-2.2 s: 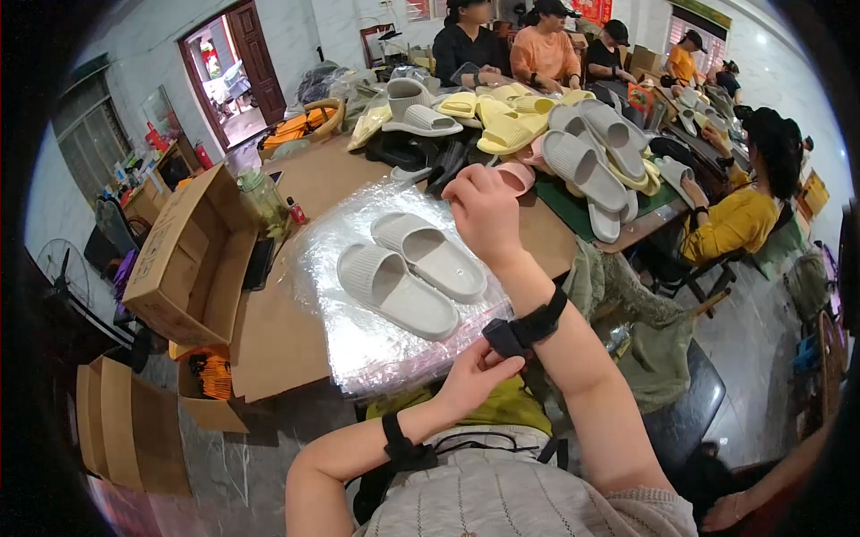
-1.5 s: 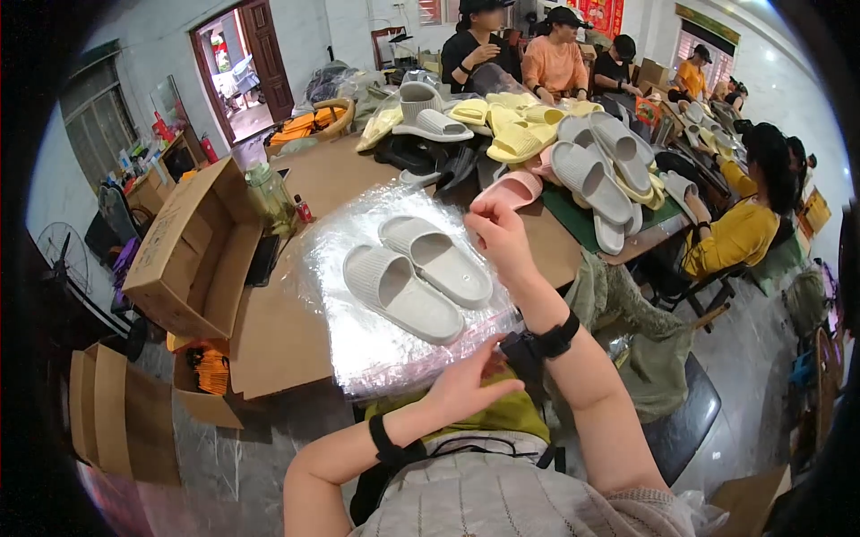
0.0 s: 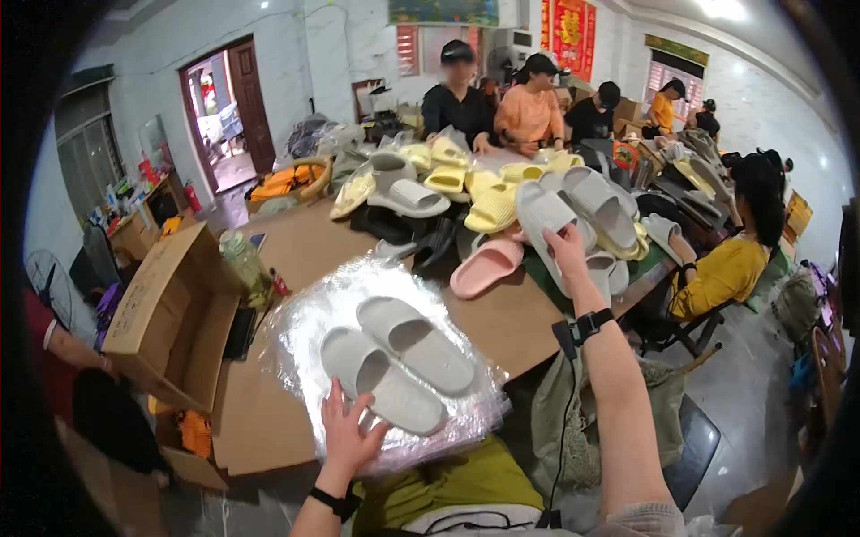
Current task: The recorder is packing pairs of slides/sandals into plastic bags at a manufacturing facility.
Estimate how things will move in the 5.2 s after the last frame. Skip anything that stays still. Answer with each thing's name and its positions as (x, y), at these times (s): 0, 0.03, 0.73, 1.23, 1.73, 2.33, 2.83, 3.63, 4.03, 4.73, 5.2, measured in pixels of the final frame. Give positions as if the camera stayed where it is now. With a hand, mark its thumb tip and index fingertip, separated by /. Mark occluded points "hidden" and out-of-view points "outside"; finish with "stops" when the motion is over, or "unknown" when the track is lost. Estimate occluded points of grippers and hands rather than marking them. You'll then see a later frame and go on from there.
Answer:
pair of light gray slides: (398, 364) (398, 364) (398, 364) (398, 364) (411, 358) (522, 391) (514, 400) (472, 426) (432, 424) (416, 376) (420, 390)
clear plastic bag: hidden hidden hidden hidden hidden (378, 360) (379, 361) (369, 366) (381, 378) (415, 402) (415, 396)
light gray slide sandal: (550, 228) (544, 227) (530, 259) (536, 295) stops
left hand: (389, 426)/(371, 400) (389, 425)/(371, 398) (389, 422)/(373, 397) (390, 421)/(373, 395) (390, 421)/(354, 380) (399, 413)/(386, 380) (403, 409)/(400, 399) (423, 418)/(428, 403) (430, 432)/(440, 413) (409, 463)/(414, 430) (363, 392)/(340, 365)
right hand: (545, 233)/(548, 232) (541, 232)/(545, 230) (512, 258)/(524, 253) (488, 311)/(503, 292) (410, 351)/(423, 347) (536, 390)/(539, 384) (533, 406)/(536, 391) (467, 436)/(479, 427) (449, 418)/(459, 412) (431, 408)/(437, 379) (453, 385)/(460, 382)

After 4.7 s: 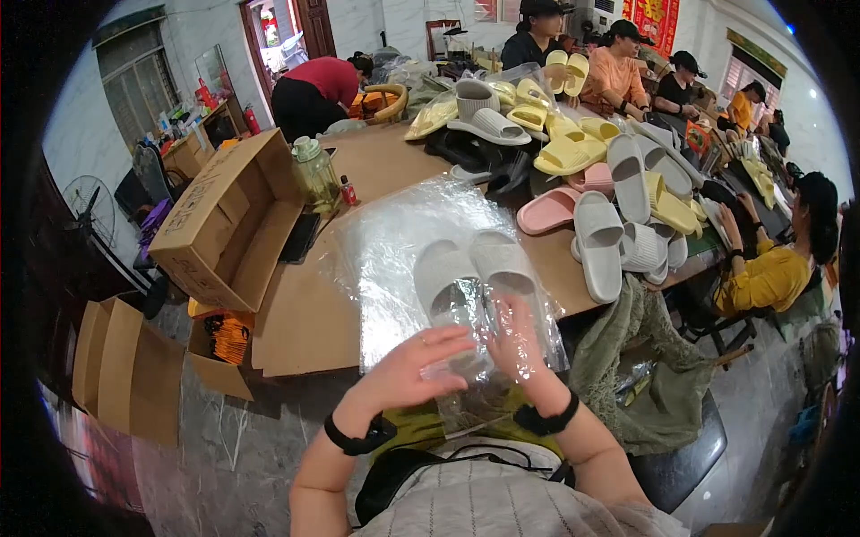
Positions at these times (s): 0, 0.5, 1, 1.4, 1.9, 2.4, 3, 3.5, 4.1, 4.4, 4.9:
pair of light gray slides: (477, 295) (485, 303) (472, 302) (469, 297) (667, 348) hidden hidden hidden hidden hidden hidden
clear plastic bag: (477, 315) (479, 308) (470, 307) (474, 305) (662, 352) hidden hidden hidden hidden hidden hidden
light gray slide sandal: (599, 244) (599, 244) (599, 244) (599, 244) (599, 244) (599, 244) (596, 234) (591, 239) (585, 234) (583, 236) (588, 241)
left hand: (458, 378)/(470, 345) (418, 307)/(399, 278) (410, 310)/(392, 278) (397, 308)/(384, 279) (400, 308)/(384, 279) (404, 309)/(390, 281) (408, 310)/(392, 284) stops
right hand: (485, 330)/(497, 301) (518, 303)/(525, 302) (469, 294)/(494, 288) (472, 293)/(483, 294) (661, 361)/(659, 359) (619, 357)/(624, 361) (566, 242)/(588, 235) (566, 252)/(573, 240) (562, 255)/(562, 235) (556, 252)/(561, 244) (560, 255)/(566, 244)

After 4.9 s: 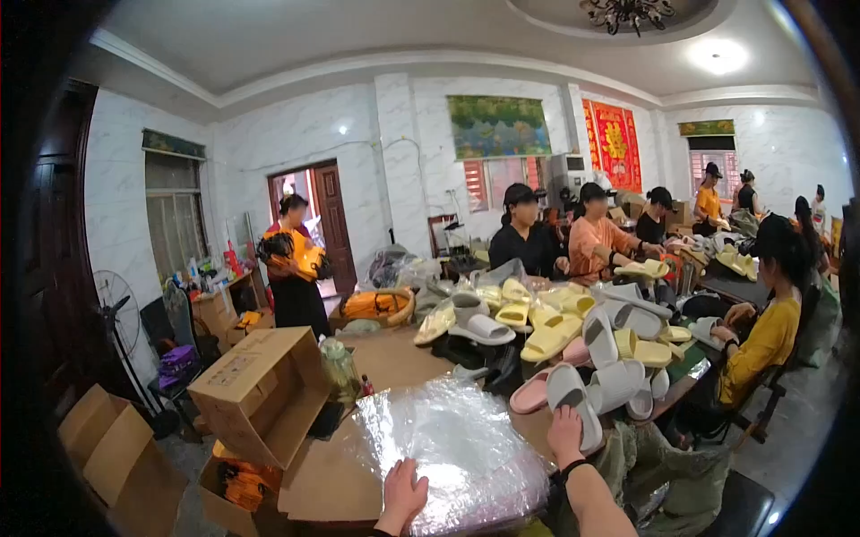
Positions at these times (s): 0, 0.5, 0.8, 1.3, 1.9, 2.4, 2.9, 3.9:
light gray slide sandal: (574, 405) (569, 404) (571, 376) (456, 441) (417, 477) (418, 477) (427, 468) (459, 462)
light gray slide sandal: hidden hidden (594, 392) (468, 462) (479, 457) (479, 457) (479, 454) (501, 451)
left hand: (425, 481)/(412, 464) (426, 482)/(413, 463) (425, 482)/(413, 463) (425, 481)/(412, 463) (412, 468)/(419, 462) (416, 472)/(421, 465) (430, 480)/(419, 465) (428, 482)/(419, 467)
right hand: (553, 423)/(557, 414) (553, 423)/(554, 416) (552, 398)/(558, 393) (449, 454)/(453, 445) (423, 480)/(419, 457) (429, 488)/(437, 470) (447, 462)/(447, 452) (474, 449)/(490, 444)

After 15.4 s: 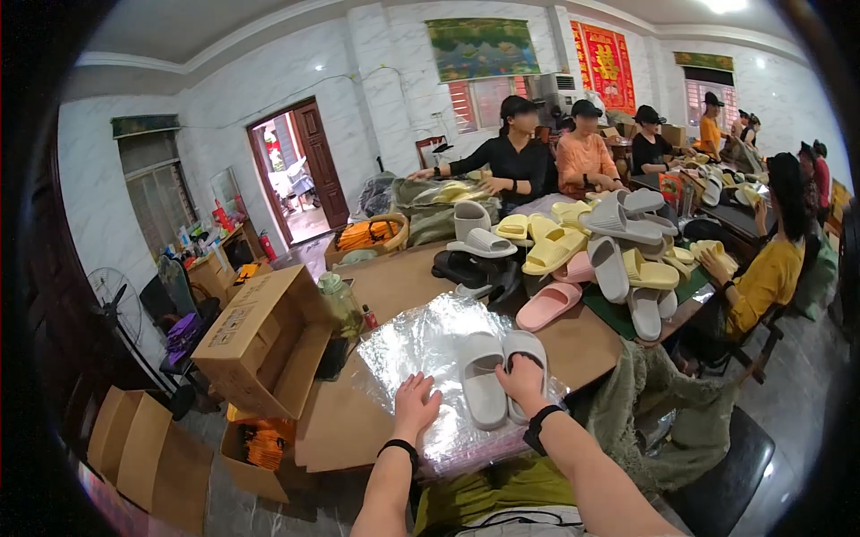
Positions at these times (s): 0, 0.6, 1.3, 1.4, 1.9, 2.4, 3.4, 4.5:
light gray slide sandal: (484, 380) (482, 380) (484, 379) (484, 379) (484, 380) (531, 410) (550, 424) (535, 435)
light gray slide sandal: (525, 373) (525, 373) (526, 373) (527, 373) (526, 373) (560, 379) (578, 389) (570, 394)
left hand: (436, 394)/(430, 380) (436, 395)/(430, 380) (438, 394)/(431, 380) (439, 394)/(432, 379) (438, 394)/(431, 380) (435, 407)/(433, 380) (457, 431)/(455, 419) (446, 416)/(452, 415)
right hand: (496, 366)/(511, 365) (495, 368)/(511, 364) (497, 367)/(513, 365) (497, 367)/(513, 366) (498, 367)/(513, 366) (552, 402)/(559, 401) (568, 417)/(572, 404) (554, 430)/(562, 412)

